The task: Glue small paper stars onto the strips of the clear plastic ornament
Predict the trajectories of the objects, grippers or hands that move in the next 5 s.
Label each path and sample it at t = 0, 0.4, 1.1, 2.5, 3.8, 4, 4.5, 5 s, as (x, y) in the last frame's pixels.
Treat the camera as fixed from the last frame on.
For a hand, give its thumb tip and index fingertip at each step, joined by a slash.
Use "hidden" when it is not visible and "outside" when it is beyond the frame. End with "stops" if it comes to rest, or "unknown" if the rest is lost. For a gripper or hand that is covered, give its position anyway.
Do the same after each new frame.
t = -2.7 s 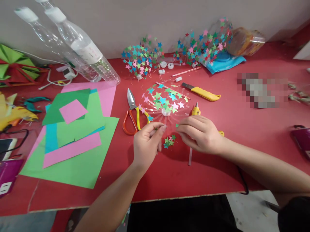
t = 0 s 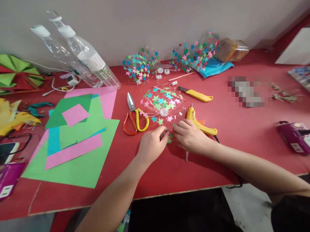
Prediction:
yellow hot glue gun: (192, 117) (192, 117) (192, 117) (192, 117) (195, 125) (202, 138) (205, 143) (200, 145)
small green paper star: hidden hidden (175, 134) (175, 133) (171, 133) (170, 131) (170, 132) (165, 128)
left hand: (167, 133)/(168, 135) (168, 132)/(168, 135) (173, 133)/(175, 136) (175, 133)/(174, 139) (171, 134)/(169, 137) (170, 133)/(168, 136) (168, 134)/(167, 137) (164, 132)/(164, 136)
right hand: (174, 136)/(178, 138) (174, 134)/(178, 137) (178, 137)/(178, 137) (178, 139)/(176, 138) (202, 129)/(200, 125) (194, 141)/(195, 138) (195, 152)/(194, 150) (190, 151)/(193, 152)

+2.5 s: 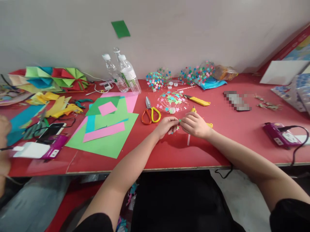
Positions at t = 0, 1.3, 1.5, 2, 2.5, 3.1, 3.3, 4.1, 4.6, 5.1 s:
yellow hot glue gun: (195, 112) (195, 120) (199, 122) (200, 122) (197, 123) (197, 123) (197, 123) (197, 123) (194, 128) (190, 123)
small green paper star: (180, 121) (177, 121) (176, 119) (177, 118) (173, 114) (174, 115) (174, 115) (174, 114) (183, 122) (184, 125)
left hand: (179, 120)/(178, 125) (177, 121)/(175, 124) (176, 120)/(174, 123) (175, 119)/(174, 121) (172, 117)/(172, 119) (173, 117)/(172, 119) (173, 117)/(172, 120) (172, 117)/(173, 119) (180, 124)/(181, 126) (183, 124)/(183, 128)
right hand: (182, 124)/(180, 124) (200, 123)/(199, 120) (193, 124)/(194, 122) (193, 127)/(193, 129) (190, 127)/(192, 131) (189, 128)/(192, 130) (189, 127)/(190, 130) (189, 128)/(189, 129) (201, 129)/(199, 127) (188, 127)/(187, 128)

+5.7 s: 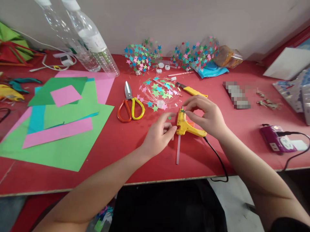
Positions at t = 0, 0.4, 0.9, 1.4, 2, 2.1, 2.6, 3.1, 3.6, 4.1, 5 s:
small green paper star: (183, 110) (176, 117) (169, 116) stops
left hand: (175, 127)/(176, 117) (170, 128)/(170, 109) (166, 123)/(169, 116) (167, 123)/(169, 118) (166, 121)/(169, 120) (166, 120)/(168, 120) (166, 117)/(165, 120) (166, 117)/(163, 121) (168, 118)/(165, 122) (169, 121)/(169, 123) (161, 120)/(164, 116)
right hand: (187, 113)/(188, 116) (180, 118)/(179, 120) (175, 121)/(175, 122) (175, 121)/(171, 123) (173, 119)/(170, 118) (173, 118)/(170, 119) (175, 120)/(171, 118) (179, 122)/(173, 120) (175, 123)/(170, 122) (171, 121)/(170, 119) (179, 119)/(175, 116)

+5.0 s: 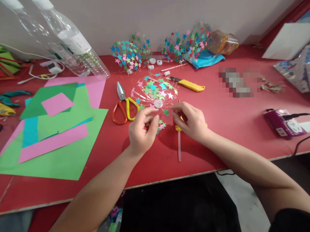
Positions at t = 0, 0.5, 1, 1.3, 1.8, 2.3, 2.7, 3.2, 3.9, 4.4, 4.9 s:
yellow hot glue gun: (180, 124) (180, 124) (180, 124) (180, 124) (180, 124) (181, 120) (198, 108) (188, 129) stops
small pink paper star: hidden hidden hidden (169, 124) (168, 124) (162, 118) (157, 113) (155, 112) stops
left hand: (157, 117)/(159, 112) (157, 120)/(160, 119) (159, 120)/(160, 122) (167, 121)/(167, 132) (168, 124)/(166, 130) (160, 118)/(160, 127) (156, 114)/(158, 121) stops
right hand: (176, 114)/(171, 111) (165, 127)/(168, 129) (166, 130)/(168, 132) (175, 126)/(174, 128) (180, 124)/(179, 122) (193, 127)/(190, 123) (195, 116)/(198, 112) (180, 136)/(187, 134) (180, 134)/(187, 135) stops

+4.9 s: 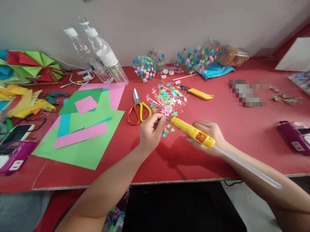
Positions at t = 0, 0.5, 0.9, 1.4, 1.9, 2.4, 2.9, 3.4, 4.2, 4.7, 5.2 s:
yellow hot glue gun: (194, 133) (204, 124) (196, 120) (192, 112) stops
small pink paper star: (166, 115) (170, 120) (180, 127) (182, 130) (188, 116) (178, 121) (175, 121) (175, 121) (175, 119) (174, 120) (172, 115)
left hand: (166, 117)/(166, 124) (169, 123)/(170, 126) (178, 127)/(179, 133) (181, 129)/(180, 136) (180, 131)/(181, 120) (172, 124)/(174, 117) (170, 123)/(173, 117) (173, 126)/(176, 120) (174, 122)/(175, 123) (174, 121)/(174, 123) (172, 118)/(171, 121)
right hand: (186, 137)/(196, 139) (194, 128)/(199, 128) (204, 125)/(203, 120) (188, 131)/(185, 131) (191, 116)/(192, 119) (182, 122)/(182, 124) (181, 122)/(180, 123) (181, 122)/(177, 123) (179, 119)/(179, 122) stops

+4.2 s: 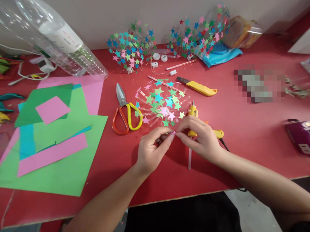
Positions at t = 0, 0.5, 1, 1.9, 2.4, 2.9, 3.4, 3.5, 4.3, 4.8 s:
small pink paper star: (174, 132) (172, 132) (170, 125) (165, 122) (171, 128) (174, 131) (175, 130) (175, 131) (166, 126) hidden
left hand: (173, 135)/(174, 135) (172, 134)/(172, 135) (170, 130)/(169, 133) (167, 128)/(166, 131) (170, 130)/(170, 132) (172, 133)/(173, 133) (171, 134)/(173, 127) (171, 135)/(172, 122) (162, 135)/(158, 130) (160, 135)/(159, 136)
right hand: (179, 132)/(179, 136) (177, 133)/(177, 135) (179, 133)/(177, 136) (181, 133)/(178, 137) (176, 133)/(175, 132) (176, 132)/(179, 135) (178, 130)/(180, 133) (179, 130)/(181, 133) (180, 138)/(176, 135) (179, 140)/(170, 133)

